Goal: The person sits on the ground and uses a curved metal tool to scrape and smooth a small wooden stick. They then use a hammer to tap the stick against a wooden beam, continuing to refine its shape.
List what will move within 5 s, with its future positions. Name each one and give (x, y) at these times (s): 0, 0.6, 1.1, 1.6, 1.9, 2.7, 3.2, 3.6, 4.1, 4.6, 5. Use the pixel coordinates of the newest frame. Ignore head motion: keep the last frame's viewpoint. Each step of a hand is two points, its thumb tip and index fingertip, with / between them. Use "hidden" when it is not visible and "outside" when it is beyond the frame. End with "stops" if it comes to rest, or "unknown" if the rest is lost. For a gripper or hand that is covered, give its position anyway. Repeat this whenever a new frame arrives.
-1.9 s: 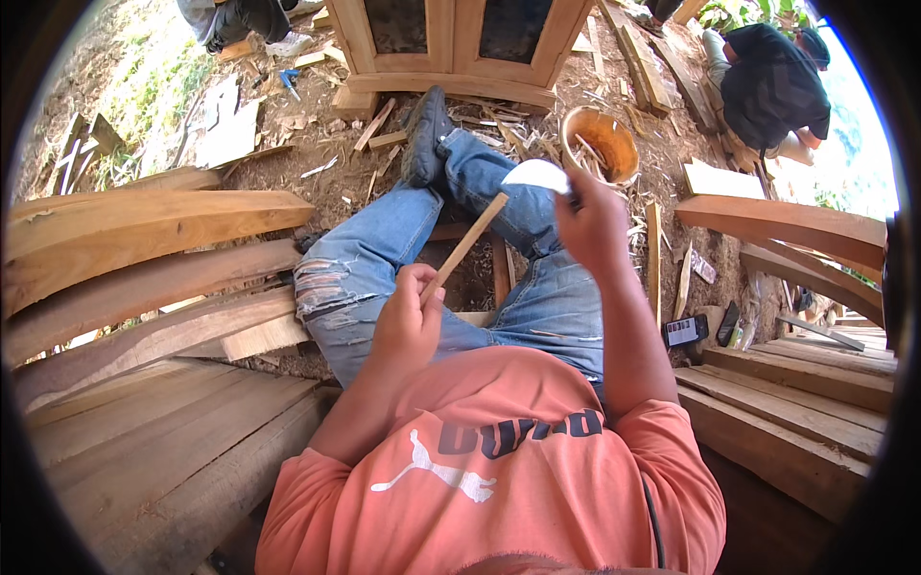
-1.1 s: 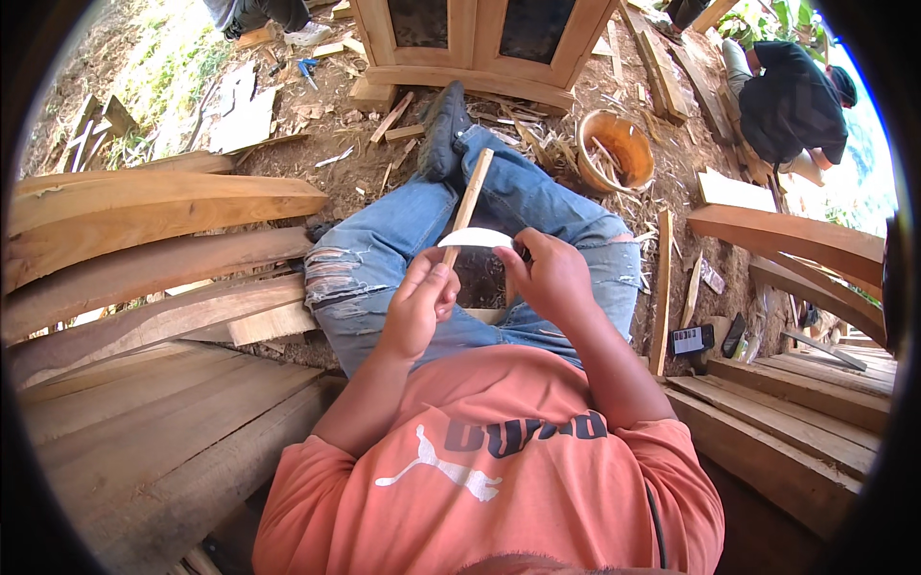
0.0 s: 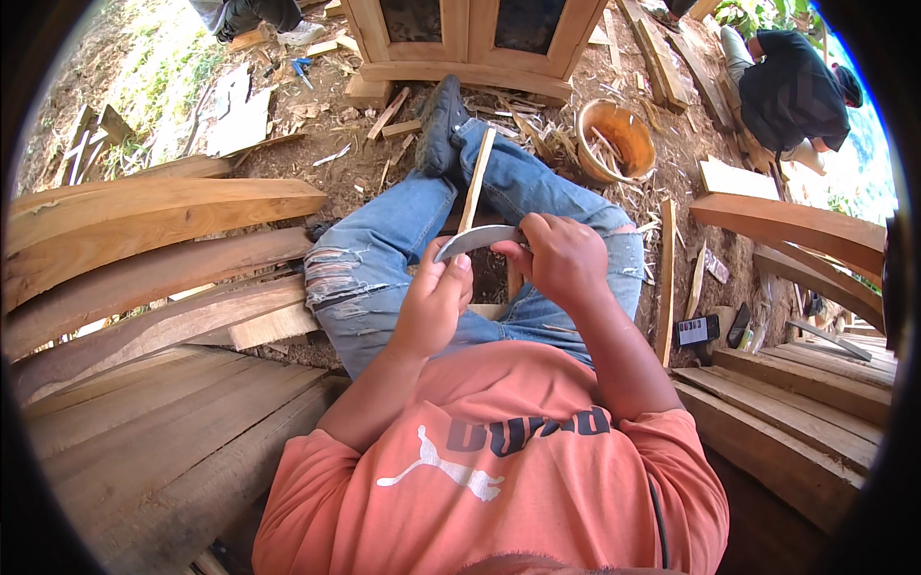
thin wooden stick: (473, 194) (500, 189) (469, 192) (461, 185) (474, 186) (448, 250) (480, 195) (487, 208) (474, 199) (472, 201) (475, 214)
curved-blade knife: (498, 234) (532, 213) (498, 221) (494, 218) (468, 244) (760, 118) (490, 246) (501, 221) (484, 234) (476, 236) (521, 179)
left hand: (464, 257)/(473, 242) (479, 253)/(488, 243) (467, 251)/(475, 251) (462, 249)/(474, 247) (472, 252)/(482, 258) (438, 297)/(443, 296) (461, 256)/(477, 253) (477, 267)/(490, 262) (466, 264)/(481, 257) (461, 264)/(476, 255) (461, 272)/(475, 264)
right hand: (495, 245)/(535, 239) (525, 222)/(568, 217) (494, 235)/(536, 236) (493, 235)/(534, 238) (466, 263)/(511, 257) (761, 127)/(754, 148) (492, 258)/(518, 255) (500, 236)/(534, 237) (480, 255)/(519, 252) (474, 251)/(514, 245) (516, 194)/(553, 203)

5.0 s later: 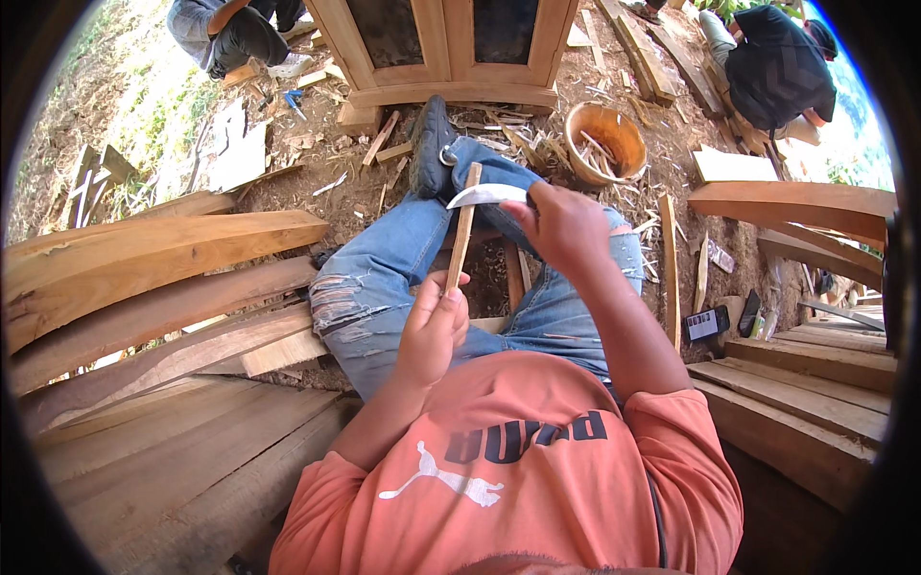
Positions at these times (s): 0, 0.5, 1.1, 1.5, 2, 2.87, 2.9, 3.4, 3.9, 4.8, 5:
curved-blade knife: (505, 193) (479, 218) (511, 195) (474, 245) (490, 222) (502, 214) (506, 204) (509, 211) (490, 239) (482, 230) (487, 223)
right hand: (500, 208)/(539, 212) (476, 237)/(514, 231) (514, 201)/(548, 207) (475, 261)/(509, 259) (490, 236)/(528, 232) (497, 235)/(535, 228) (505, 219)/(543, 216) (506, 226)/(546, 223) (489, 258)/(528, 254) (470, 256)/(513, 248) (487, 240)/(530, 232)

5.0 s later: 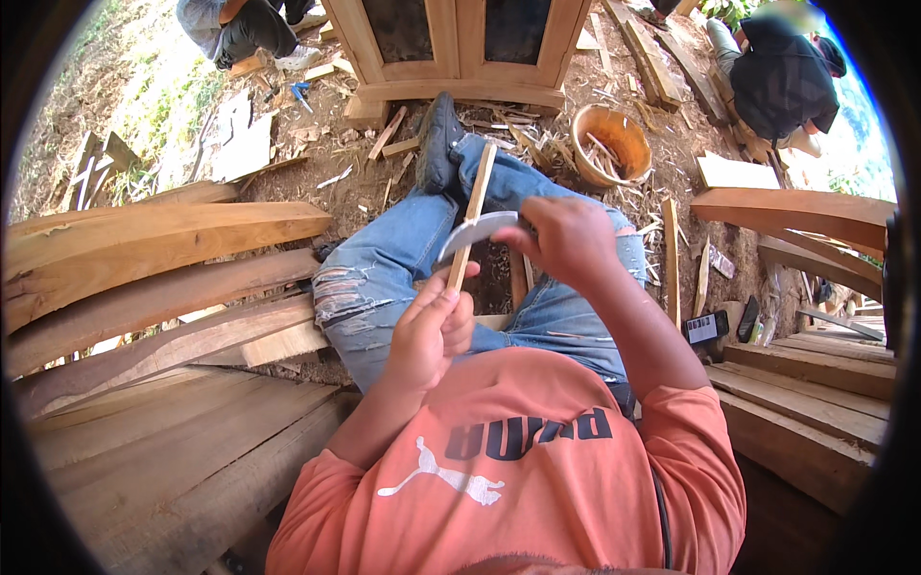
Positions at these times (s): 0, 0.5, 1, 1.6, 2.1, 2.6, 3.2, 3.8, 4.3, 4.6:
thin wooden stick: (472, 216) (475, 241) (463, 226) (484, 204) (458, 214) (470, 209) (478, 217) (493, 215) (466, 226) (477, 232)
curved-blade knife: (498, 220) (554, 182) (486, 251) (525, 205) (498, 228) (498, 219) (493, 233) (467, 267) (497, 241) (495, 249)
left hand: (451, 291)/(474, 270) (454, 307)/(476, 290) (445, 292)/(469, 282) (455, 273)/(482, 263) (441, 287)/(466, 276) (448, 284)/(473, 272) (454, 287)/(481, 280) (467, 287)/(491, 280) (445, 294)/(470, 282) (456, 298)/(480, 288)
right hand: (497, 236)/(540, 230) (552, 197)/(590, 201) (482, 266)/(521, 259) (519, 218)/(563, 207) (494, 245)/(536, 237) (490, 238)/(537, 236) (488, 252)/(533, 240) (466, 279)/(510, 267) (497, 253)/(533, 247) (496, 260)/(534, 251)

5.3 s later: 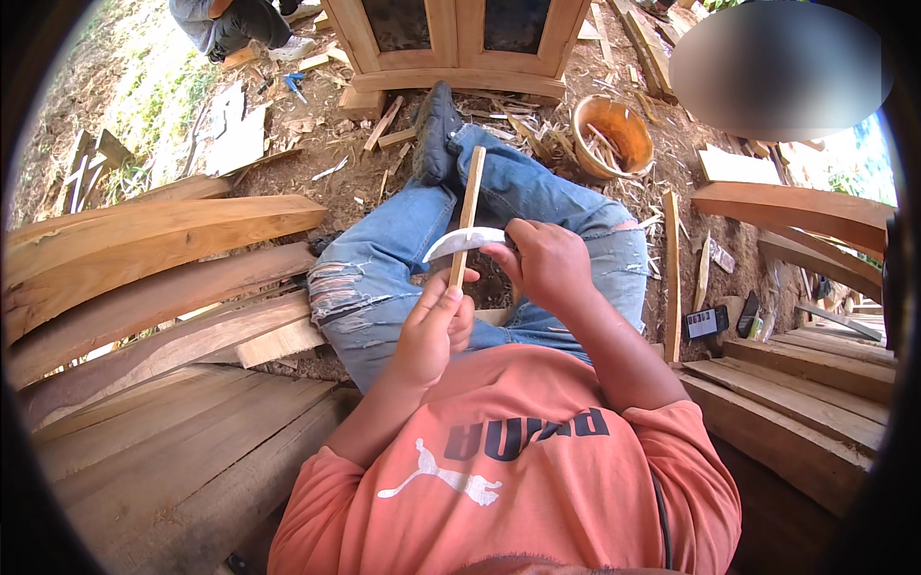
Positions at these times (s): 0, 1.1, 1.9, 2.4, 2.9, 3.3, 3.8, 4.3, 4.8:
thin wooden stick: (466, 217) (471, 257) (466, 244) (476, 231) (461, 243) (453, 242) (496, 243) (456, 302) (451, 275)
curved-blade knife: (485, 236) (506, 223) (480, 264) (494, 254) (527, 177) (565, 175) (503, 226) (468, 314) (419, 350)
left hand: (453, 286)/(474, 278) (456, 296)/(471, 294) (453, 294)/(470, 291) (457, 287)/(475, 285) (451, 291)/(465, 297) (447, 295)/(464, 290) (468, 289)/(470, 271) (438, 301)/(438, 284) (414, 287)/(410, 276)
right hand: (485, 249)/(518, 246) (503, 239)/(524, 248) (486, 273)/(507, 278) (494, 266)/(523, 260) (540, 196)/(555, 208) (574, 191)/(588, 202) (491, 256)/(489, 249) (488, 322)/(486, 306) (356, 353)/(374, 343)

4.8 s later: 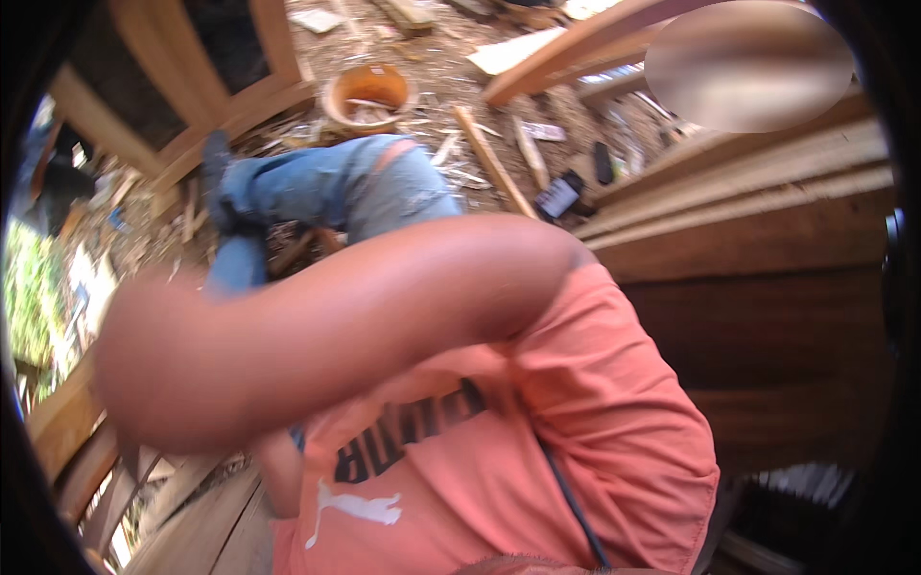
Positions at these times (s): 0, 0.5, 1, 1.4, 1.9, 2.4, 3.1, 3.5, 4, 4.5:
thin wooden stick: (283, 290) (275, 272) (269, 257) (268, 248) (283, 257) (306, 260) (304, 258) stops
curved-blade knife: (259, 364) (196, 439) (332, 237) (347, 205) (306, 244) (307, 260) stops
left hand: (261, 316)/(257, 309) (268, 331)/(264, 318) (258, 260)/(253, 263) (270, 248)/(264, 251) (280, 260)/(274, 262) (295, 277)/(301, 276) (293, 270)/(295, 272) stops
right hand: (192, 384)/(198, 368) (240, 394)/(256, 350) (349, 275)/(356, 251) (342, 240)/(357, 227) (304, 244)/(325, 260) (311, 260)/(333, 268) stops

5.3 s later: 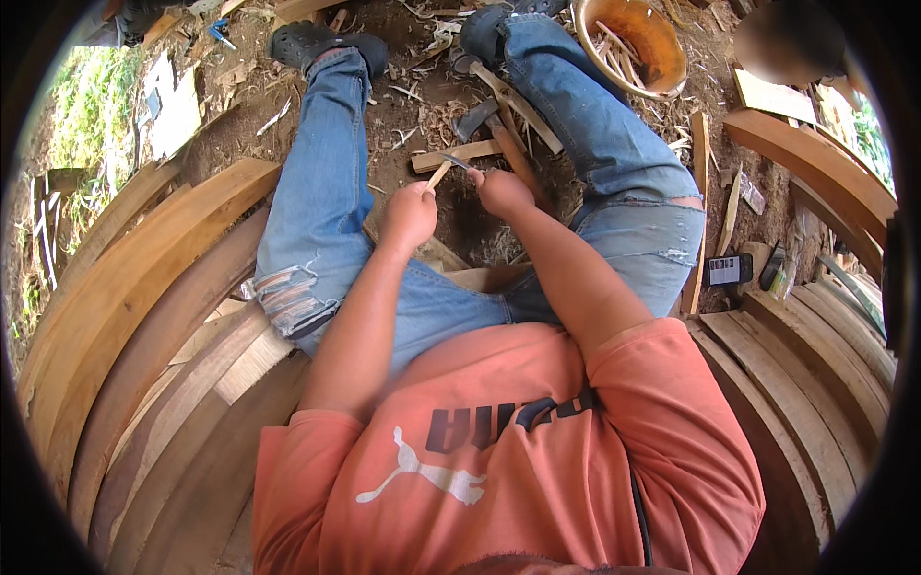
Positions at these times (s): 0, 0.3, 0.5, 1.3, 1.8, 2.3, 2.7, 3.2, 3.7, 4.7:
curved-blade knife: (462, 164) (475, 167) (451, 166) (485, 128) hidden hidden hidden hidden hidden hidden
wooden-handled hatchet (hammer): (509, 148) (509, 148) (509, 148) (509, 148) (505, 146) (486, 150) (455, 160) (438, 177) (423, 177) (452, 168)
right hand: (475, 170)/(490, 194) (482, 169)/(497, 193) (459, 171)/(478, 195) (492, 142)/(505, 148) (507, 168)/(525, 158) (477, 149)/(489, 152) (467, 165)/(482, 158) (450, 182)/(470, 170) (432, 182)/(446, 168) (460, 182)/(465, 168)

